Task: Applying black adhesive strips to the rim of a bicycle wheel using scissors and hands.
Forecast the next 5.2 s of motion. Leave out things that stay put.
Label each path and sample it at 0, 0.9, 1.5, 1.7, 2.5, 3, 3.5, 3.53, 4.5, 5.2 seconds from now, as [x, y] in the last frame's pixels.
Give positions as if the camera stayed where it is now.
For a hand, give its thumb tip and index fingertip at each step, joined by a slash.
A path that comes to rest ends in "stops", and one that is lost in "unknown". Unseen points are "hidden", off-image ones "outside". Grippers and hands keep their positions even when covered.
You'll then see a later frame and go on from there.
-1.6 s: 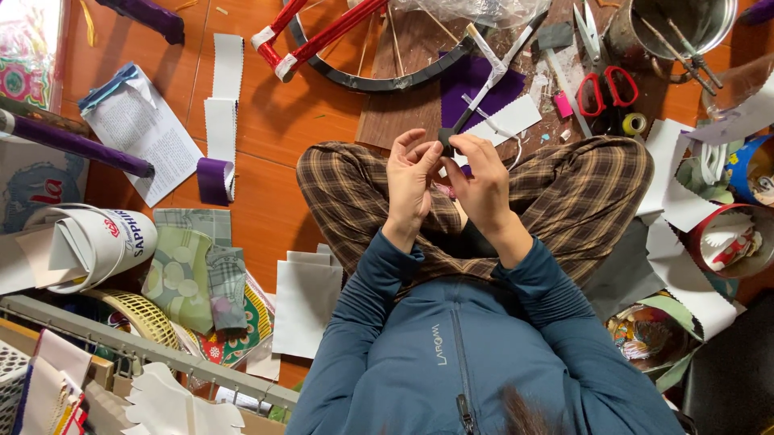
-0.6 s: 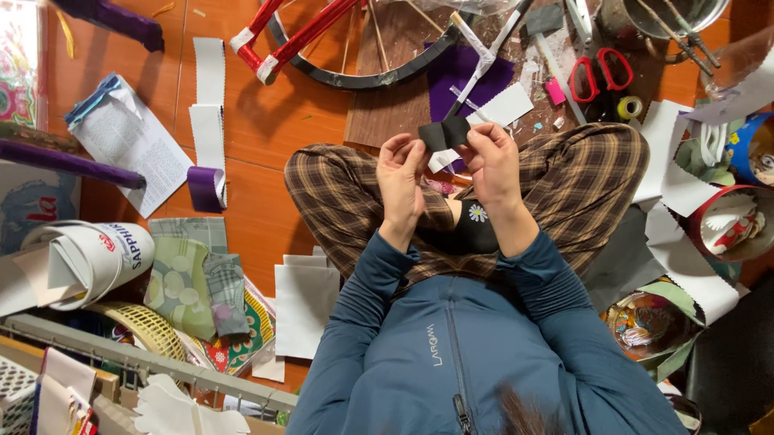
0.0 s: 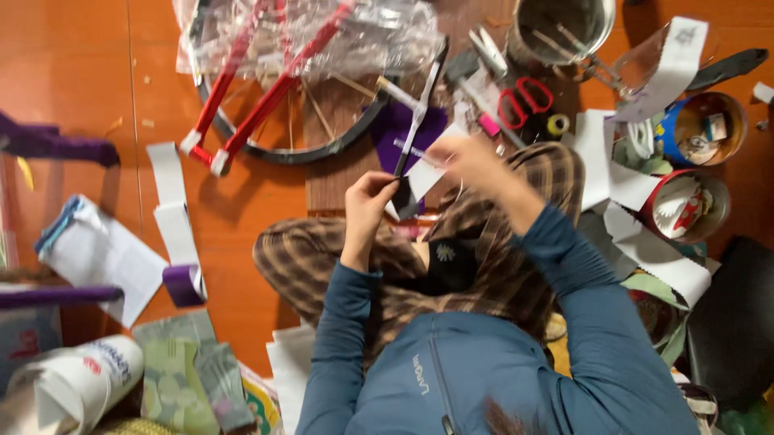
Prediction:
black paper strip: [403, 196] [379, 199] [374, 194] [382, 190] [383, 205] [371, 200] [365, 193] [366, 193] [345, 192] [373, 209]
wooden glue applicator stick: [568, 56] [549, 39] [546, 52] [525, 74] [433, 175] [430, 161] [396, 217] [396, 217] [405, 210] [601, 63]
left hand: [400, 187]/[394, 177] [361, 190]/[360, 183] [357, 186]/[354, 174] [363, 182]/[359, 168] [367, 201]/[359, 181] [357, 200]/[351, 183] [350, 197]/[346, 185] [352, 197]/[350, 187] [337, 195]/[318, 183] [357, 208]/[346, 193]
right hand: [440, 157]/[438, 153] [567, 68]/[558, 53] [556, 100]/[559, 81] [494, 191]/[485, 179] [484, 209]/[467, 199] [486, 198]/[468, 187] [455, 233]/[438, 225] [454, 233]/[437, 226] [468, 227]/[448, 220] [437, 155]/[427, 141]

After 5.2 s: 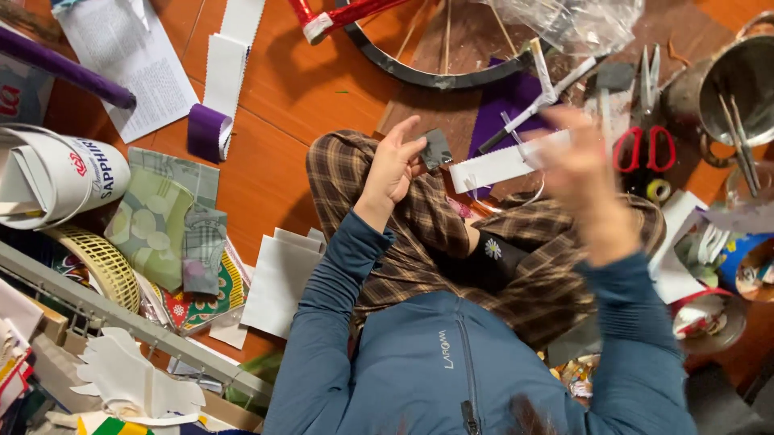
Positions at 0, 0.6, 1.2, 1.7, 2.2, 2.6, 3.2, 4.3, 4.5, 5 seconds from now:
black paper strip: [435, 149] [392, 96] [387, 111] stops
left hand: [423, 139]/[416, 116] [386, 105]/[389, 86] [385, 128]/[385, 113] [402, 119]/[398, 121] [396, 113]/[392, 122] [396, 114]/[392, 124] [395, 114]/[390, 127] stops
right hand: [546, 136]/[550, 118] [400, 106]/[398, 100] [389, 111]/[389, 105] [396, 88]/[403, 86] [399, 87]/[404, 85] [400, 89]/[406, 88] [400, 91]/[406, 88] [390, 88]/[382, 80] stops

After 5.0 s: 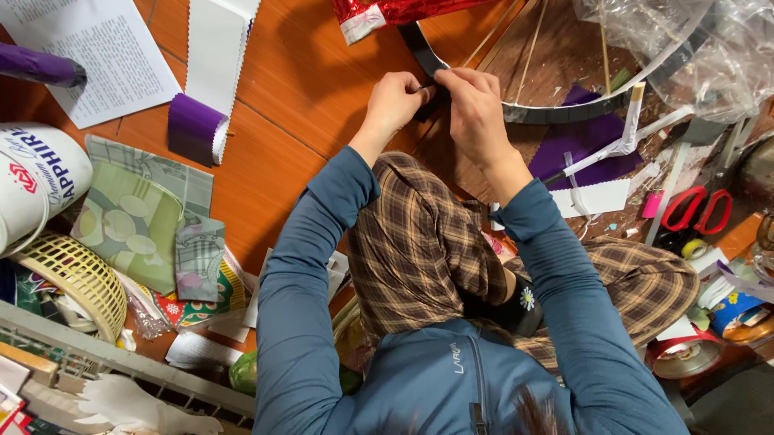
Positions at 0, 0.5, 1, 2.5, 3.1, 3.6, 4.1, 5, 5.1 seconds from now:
black paper strip: [435, 93] [439, 94] [448, 73] [463, 65] [454, 57] [454, 52] [453, 49] stops
model bicycle with black wheel and red frame: [544, 27] [541, 24] [584, 19] [690, 65] [701, 69] [701, 63] [712, 53] [745, 26] [741, 24]
left hand: [429, 92]/[415, 103] [430, 92]/[414, 101] [429, 87]/[409, 65] [448, 96]/[436, 69] [438, 77]/[431, 58] [441, 63]/[449, 49] [452, 52]/[432, 35] [443, 45]/[411, 27] [444, 46]/[411, 28]
right hand: [454, 86]/[442, 69] [468, 108]/[467, 64] [477, 95]/[491, 43] [484, 89]/[505, 34] [485, 92]/[506, 33] [483, 90]/[504, 30] [482, 94]/[504, 31] stops

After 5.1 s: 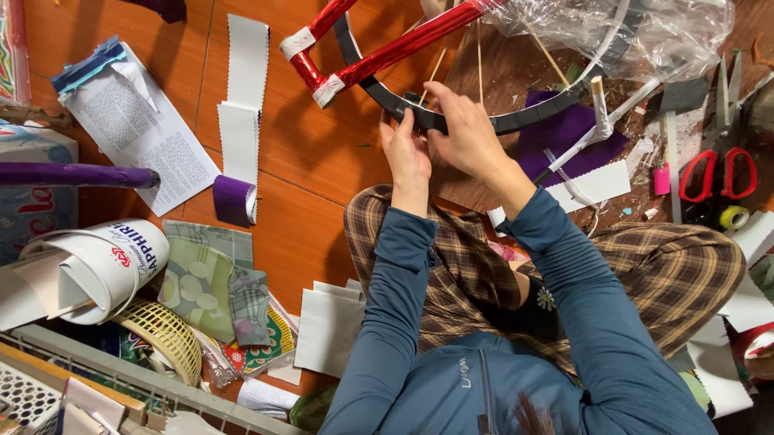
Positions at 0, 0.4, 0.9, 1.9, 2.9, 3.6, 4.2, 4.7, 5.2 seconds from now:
model bicycle with black wheel and red frame: [481, 31] [478, 31] [477, 32] [478, 35] [472, 38] [466, 41] [468, 40] [475, 36] [469, 35]
left hand: [407, 110]/[384, 104] [408, 102]/[374, 108] [404, 105]/[375, 110] [377, 119]/[386, 114] [379, 119]/[393, 108] [389, 119]/[395, 110] [383, 118]/[382, 121] [401, 116]/[379, 118] [404, 119]/[388, 112]
right hand: [434, 136]/[426, 82] [436, 119]/[429, 93] [446, 138]/[433, 89] [438, 139]/[428, 91] [411, 104]/[413, 99] [412, 102]/[409, 84] [438, 146]/[435, 107] [435, 137]/[431, 100] [408, 113]/[403, 104]

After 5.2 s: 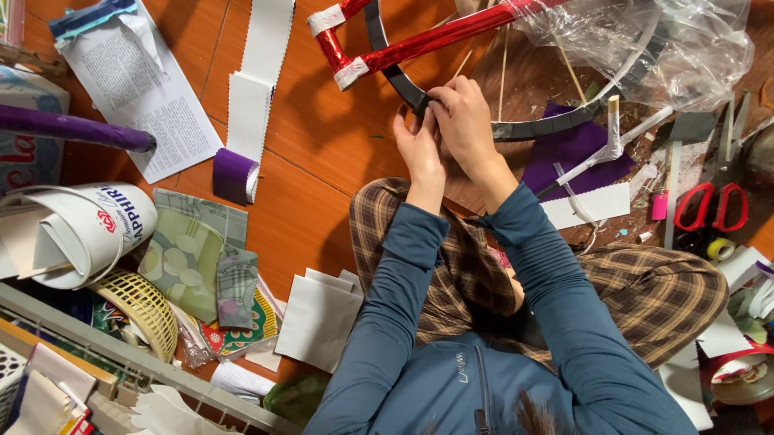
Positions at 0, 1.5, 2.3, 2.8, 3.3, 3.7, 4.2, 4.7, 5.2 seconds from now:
left hand: [426, 111]/[408, 102] [420, 117]/[416, 104] [423, 116]/[417, 106] [424, 116]/[416, 109] [423, 117]/[412, 112] [417, 119]/[415, 110] [406, 118]/[414, 108] [399, 113]/[415, 101] [393, 107]/[414, 94]
right hand: [433, 105]/[429, 95] [433, 106]/[432, 103] [431, 103]/[433, 102] [432, 100]/[436, 97] [441, 101]/[443, 98] [431, 99]/[430, 94] [439, 86]/[443, 84] [448, 109]/[466, 95] [448, 106]/[467, 93]

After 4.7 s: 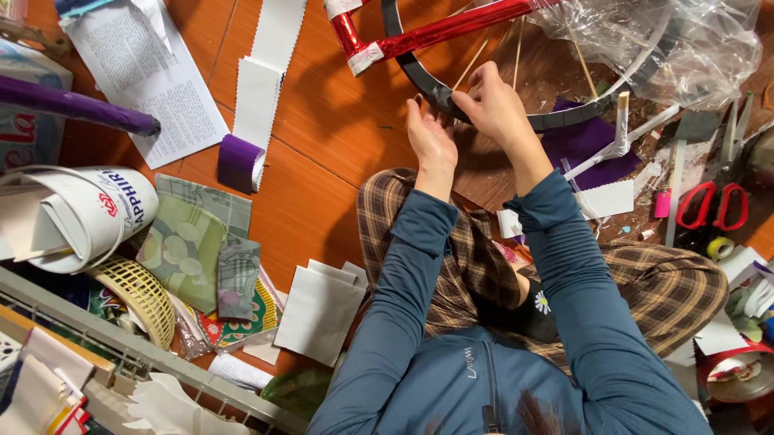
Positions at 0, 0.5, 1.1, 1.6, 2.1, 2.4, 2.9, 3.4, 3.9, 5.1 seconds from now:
model bicycle with black wheel and red frame: [522, 29] [525, 25] [532, 15] [533, 14] [531, 16] [529, 17] [526, 21] [525, 22] [531, 24] [501, 77]
left hand: [408, 102]/[423, 90] [403, 95]/[424, 83] [401, 94]/[421, 87] [407, 89]/[437, 82] [432, 88]/[421, 82] [414, 88]/[418, 82] [440, 108]/[429, 97] [438, 106]/[429, 96] [440, 105]/[428, 91] [492, 189]/[497, 179]
right hand: [458, 96]/[475, 84] [458, 94]/[477, 82] [459, 95]/[477, 84] [459, 96]/[476, 85] [458, 94]/[476, 82] [459, 92]/[476, 81] [455, 92]/[474, 77] [454, 87]/[473, 80] [452, 97]/[475, 76] [563, 150]/[564, 132]

